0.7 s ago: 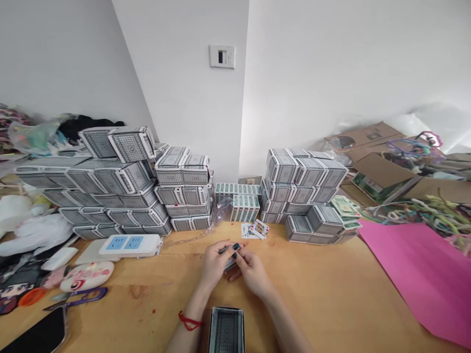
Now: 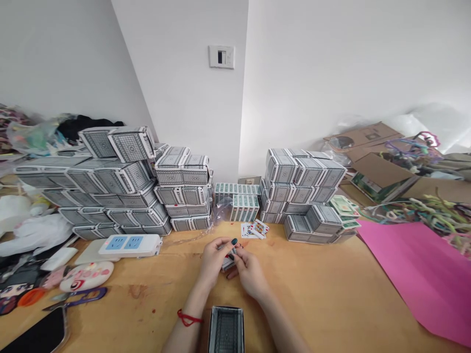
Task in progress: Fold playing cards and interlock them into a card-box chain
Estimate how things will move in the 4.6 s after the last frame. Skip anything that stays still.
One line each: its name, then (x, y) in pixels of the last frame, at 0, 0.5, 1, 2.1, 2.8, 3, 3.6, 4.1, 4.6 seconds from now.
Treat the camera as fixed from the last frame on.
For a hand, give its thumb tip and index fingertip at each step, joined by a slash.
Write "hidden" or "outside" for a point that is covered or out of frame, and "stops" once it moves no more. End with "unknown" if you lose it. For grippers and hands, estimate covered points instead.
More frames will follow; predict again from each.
folded playing cards: (229, 260) (227, 254) (227, 255) (233, 246) (234, 245) (236, 247) (239, 249) (238, 252) (237, 249)
left hand: (235, 243)/(235, 242) (233, 246)/(237, 238) (238, 250)/(240, 242) (230, 241)/(233, 239) (229, 241)/(230, 249) (234, 245)/(236, 237) (235, 243)/(238, 244) (234, 242)/(244, 251) (233, 240)/(243, 243)
right hand: (231, 254)/(226, 259) (234, 250)/(231, 258) (229, 255)/(228, 268) (236, 246)/(234, 251) (239, 244)/(239, 236) (243, 243)/(239, 235) (247, 240)/(242, 239) (246, 238)/(242, 241) (261, 233)/(259, 234)

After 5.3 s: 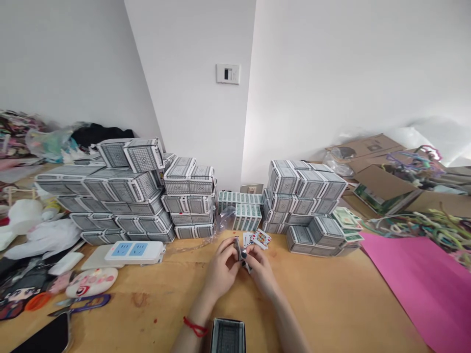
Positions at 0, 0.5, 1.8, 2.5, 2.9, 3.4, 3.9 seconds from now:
folded playing cards: (241, 255) (244, 255) (243, 254) (244, 251) (246, 249) (247, 246) (242, 252)
left hand: (238, 262)/(239, 264) (239, 268)/(243, 273) (238, 266)/(247, 258) (245, 265)/(246, 259) (244, 266)/(243, 240) (243, 260)/(241, 238) (234, 246)/(242, 247)
right hand: (246, 254)/(247, 255) (249, 248)/(251, 251) (245, 250)/(250, 252) (247, 252)/(245, 245) (243, 253)/(241, 245) (243, 252)/(242, 243) (237, 262)/(248, 235)

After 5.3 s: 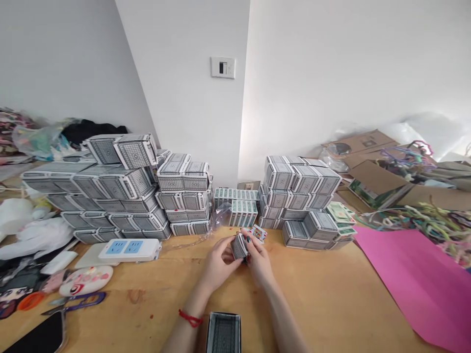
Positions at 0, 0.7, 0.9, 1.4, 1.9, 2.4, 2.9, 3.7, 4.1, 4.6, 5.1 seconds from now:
folded playing cards: (240, 246) (239, 247) (238, 247) (236, 248) (237, 249) (233, 245) (234, 247) (234, 246) (234, 247) (235, 248) (234, 254)
left hand: (240, 260)/(237, 238) (237, 260)/(237, 236) (234, 259)/(234, 235) (233, 260)/(233, 236) (234, 261)/(234, 237) (231, 256)/(231, 234) (232, 257)/(232, 236) (231, 255)/(233, 235) (231, 257)/(234, 237) (235, 253)/(236, 240) (227, 244)/(230, 246)
right hand: (248, 242)/(243, 231) (244, 243)/(240, 234) (242, 243)/(236, 237) (241, 244)/(235, 240) (241, 244)/(236, 244) (241, 245)/(234, 245) (240, 245)/(237, 254) (238, 250)/(236, 240) (238, 252)/(233, 245) (243, 243)/(241, 243) (241, 244)/(238, 251)

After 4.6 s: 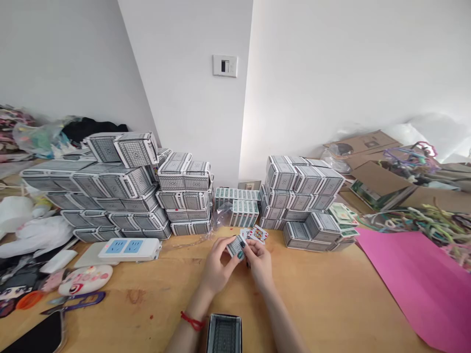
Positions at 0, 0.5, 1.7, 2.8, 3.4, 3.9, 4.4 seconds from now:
folded playing cards: (236, 248) (235, 254) (236, 259) (234, 259) (238, 257) (235, 256) (233, 256)
left hand: (236, 253)/(237, 240) (227, 244)/(230, 246) (228, 246)/(230, 257) (232, 243)/(234, 257) (235, 244)/(238, 257) (231, 244)/(235, 255) (228, 240)/(233, 252)
right hand: (244, 244)/(242, 244) (242, 244)/(239, 252) (234, 251)/(237, 259) (238, 245)/(234, 261) (244, 241)/(240, 264) (241, 243)/(239, 258) (239, 245)/(235, 253)

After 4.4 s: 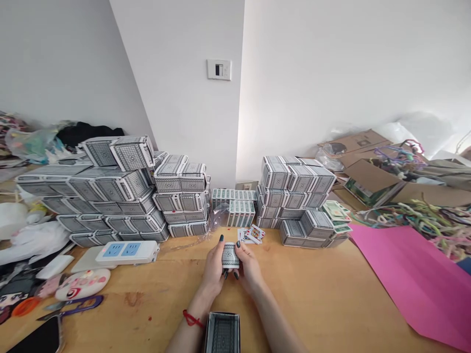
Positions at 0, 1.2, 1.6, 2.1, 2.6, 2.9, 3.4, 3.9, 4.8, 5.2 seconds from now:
folded playing cards: (230, 256) (240, 247) (235, 245) (229, 250) (234, 257) (234, 248) (237, 241) (232, 242) (213, 241) (216, 245)
face playing card: (256, 233) (256, 233) (256, 233) (256, 233) (256, 233) (256, 233) (256, 233) (255, 233) (248, 238) (246, 242)
face playing card: hidden hidden hidden hidden hidden hidden hidden (247, 236) (229, 245) (231, 243)
left hand: (225, 241)/(230, 252) (236, 248)/(234, 261) (231, 246)/(230, 257) (223, 240)/(225, 245) (232, 247)/(230, 260) (231, 245)/(229, 257) (233, 247)/(233, 257) (227, 245)/(229, 257) (211, 245)/(205, 255) (217, 247)/(218, 252)
right hand: (236, 244)/(232, 253) (250, 239)/(244, 256) (241, 241)/(239, 254) (236, 244)/(234, 247) (238, 241)/(235, 258) (241, 241)/(237, 254) (244, 239)/(241, 250) (256, 245)/(263, 231) (241, 249)/(242, 239) (252, 245)/(254, 235)

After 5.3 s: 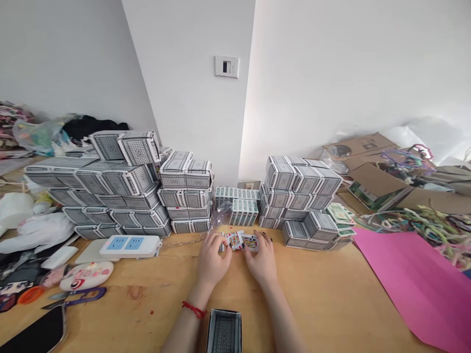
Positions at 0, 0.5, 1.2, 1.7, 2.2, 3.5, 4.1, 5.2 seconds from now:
clear plastic wrapper: (223, 213) (223, 213) (223, 213) (223, 213) (223, 213) hidden hidden (236, 230)
left hand: (227, 247)/(230, 245) (231, 247)/(237, 241) (224, 242)/(225, 246) (218, 241)/(221, 238) (222, 250)/(232, 239) (239, 213)/(240, 201) (249, 215)/(235, 211) (237, 218)/(234, 221)
right hand: (250, 246)/(254, 232) (248, 248)/(249, 235) (247, 248)/(258, 230) (254, 239)/(253, 238) (250, 247)/(246, 244) (255, 244)/(250, 240) stops

